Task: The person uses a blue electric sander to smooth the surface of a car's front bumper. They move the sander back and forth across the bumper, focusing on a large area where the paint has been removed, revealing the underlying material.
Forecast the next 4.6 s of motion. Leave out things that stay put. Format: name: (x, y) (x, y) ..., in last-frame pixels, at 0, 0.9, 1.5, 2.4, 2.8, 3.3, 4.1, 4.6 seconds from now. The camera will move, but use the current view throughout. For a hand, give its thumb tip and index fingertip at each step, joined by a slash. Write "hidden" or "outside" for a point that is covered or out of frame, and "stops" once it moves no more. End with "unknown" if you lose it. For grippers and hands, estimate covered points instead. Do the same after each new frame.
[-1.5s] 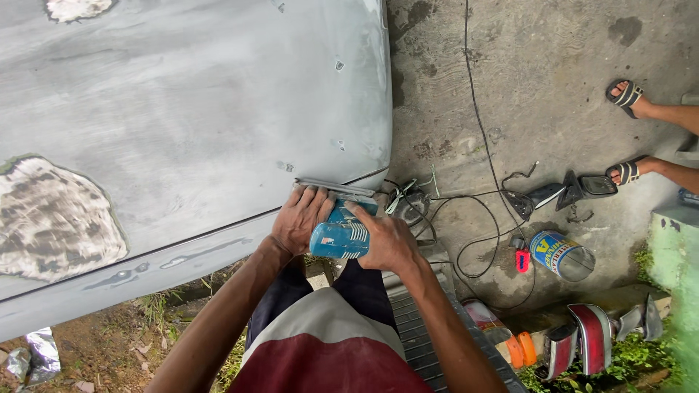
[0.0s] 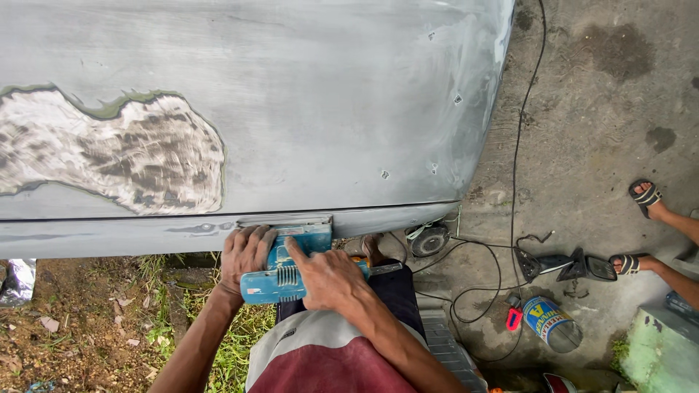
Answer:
blue electric sander: (286, 265) (311, 249) (271, 255) (253, 246) (338, 243) (297, 249) (94, 242) (210, 263)
left hand: (272, 253)/(275, 229) (314, 243)/(290, 229) (271, 248)/(250, 240) (249, 245)/(234, 232) (326, 240)/(314, 228) (282, 242)/(274, 233) (117, 251)/(73, 225) (209, 254)/(199, 239)
right hand: (317, 289)/(288, 238) (338, 244)/(290, 235) (286, 248)/(249, 245) (270, 252)/(231, 236) (363, 255)/(329, 231) (330, 259)/(290, 232) (109, 263)/(87, 222) (225, 285)/(194, 252)

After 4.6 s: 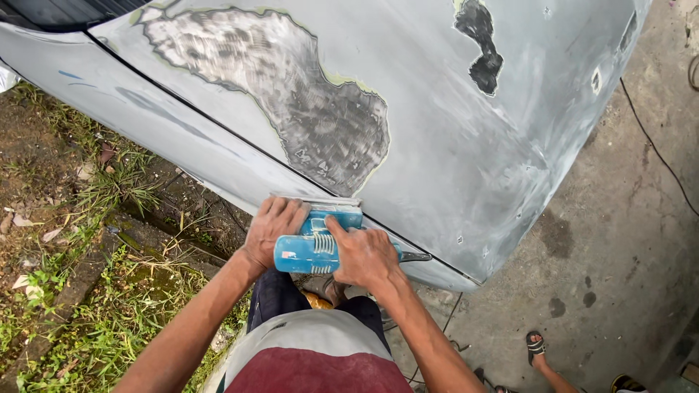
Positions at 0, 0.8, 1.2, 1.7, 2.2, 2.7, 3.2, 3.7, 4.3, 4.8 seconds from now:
blue electric sander: (319, 239) (266, 206) (326, 244) (406, 286) (403, 278) (383, 276) (338, 252) (377, 278) (387, 267) (360, 239)
left hand: (300, 229)/(307, 212) (251, 189)/(260, 171) (309, 229)/(318, 210) (387, 272)/(396, 257) (382, 271)/(383, 250) (359, 267)/(364, 245) (315, 237)/(325, 218) (360, 256)/(369, 245) (374, 247)/(382, 239) (341, 215)/(351, 206)
right hand: (345, 266)/(328, 224) (297, 233)/(281, 188) (349, 278)/(340, 223) (434, 312)/(417, 263) (437, 301)/(413, 260) (421, 297)/(398, 255) (378, 275)/(361, 236) (402, 305)/(393, 262) (407, 299)/(401, 255) (384, 278)/(384, 231)

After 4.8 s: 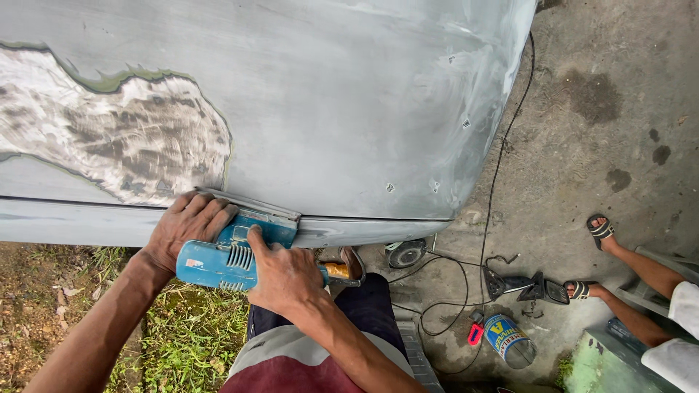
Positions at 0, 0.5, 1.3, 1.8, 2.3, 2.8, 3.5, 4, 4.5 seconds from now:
blue electric sander: (238, 249) (324, 251) (304, 244) (250, 251) (332, 248) (405, 241) (249, 258) (252, 253) (249, 228)
left hand: (222, 224)/(228, 211) (310, 234)/(313, 225) (288, 230)/(291, 215) (235, 234)/(240, 214) (310, 230)/(317, 215) (386, 233)/(388, 223) (236, 249)/(238, 219) (242, 269)/(268, 213) (288, 220)/(289, 194)
right hand: (262, 289)/(253, 233) (348, 288)/(337, 234) (326, 280)/(315, 228) (280, 285)/(266, 235) (360, 278)/(342, 230) (429, 270)/(418, 226) (280, 284)/(255, 239) (257, 291)/(282, 244) (230, 254)/(271, 230)

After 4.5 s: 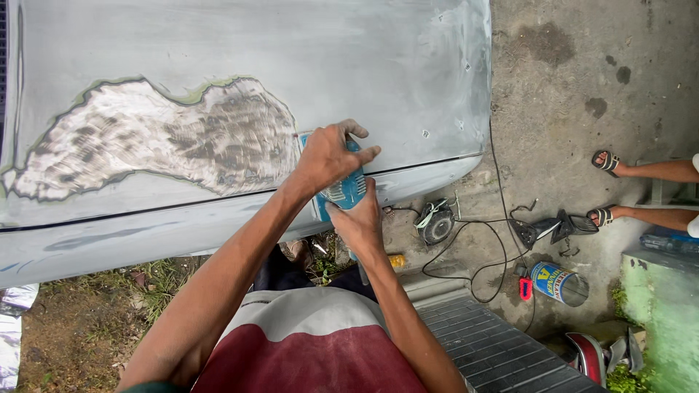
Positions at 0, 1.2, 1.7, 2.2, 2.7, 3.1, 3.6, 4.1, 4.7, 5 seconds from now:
blue electric sander: (342, 178) (346, 177) (348, 182) (350, 180) (341, 167) (353, 166) (346, 158) (354, 162) (336, 160) (328, 189)
left hand: (376, 155)/(366, 140) (372, 140)/(363, 146) (374, 148)/(367, 153) (373, 143)/(364, 149) (363, 126)/(355, 132) (377, 128)/(371, 133) (367, 116)/(356, 125) (378, 122)/(370, 127) (355, 117)/(344, 127) (353, 153)/(346, 158)
right hand: (333, 204)/(356, 179) (333, 205)/(363, 174) (335, 210)/(365, 181) (344, 209)/(368, 179) (336, 195)/(363, 165) (347, 194)/(373, 165) (336, 183)/(362, 162) (346, 184)/(372, 160) (332, 185)/(355, 160) (320, 217)/(347, 188)

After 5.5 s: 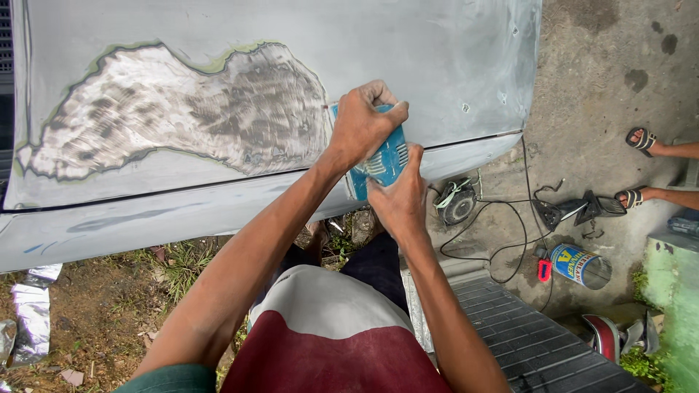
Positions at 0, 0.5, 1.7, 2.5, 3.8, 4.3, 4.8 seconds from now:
blue electric sander: (379, 152) (391, 143) (437, 145) (403, 143) (423, 132) (405, 135) (397, 170)
left hand: (407, 107)/(396, 114) (413, 96)/(402, 107) (476, 137)/(463, 138) (435, 129)/(421, 140) (460, 117)/(441, 126) (443, 118)/(428, 127) (433, 164)/(426, 162)
right hand: (371, 184)/(400, 146) (384, 171)/(412, 141) (433, 181)/(462, 150) (402, 184)/(430, 151) (423, 170)/(447, 139) (408, 173)/(433, 141) (411, 205)/(421, 173)

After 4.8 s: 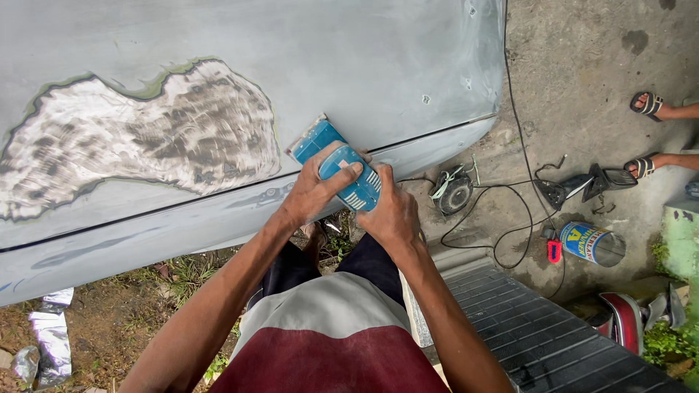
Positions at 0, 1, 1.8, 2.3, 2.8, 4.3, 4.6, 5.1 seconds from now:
blue electric sander: (342, 172) (411, 122) (402, 153) (406, 128) (430, 115) (427, 117) (475, 102) (441, 134)
left hand: (367, 165)/(365, 162) (443, 112)/(436, 116) (432, 151)/(431, 147) (448, 114)/(435, 123) (466, 103)/(458, 110) (467, 102)/(459, 109) (519, 87)/(507, 97) (478, 129)/(472, 132)
right hand: (368, 206)/(374, 171) (421, 155)/(442, 126) (412, 188)/(431, 161) (410, 165)/(433, 139) (436, 154)/(458, 124) (428, 162)/(448, 135) (469, 146)/(493, 121) (439, 176)/(461, 149)

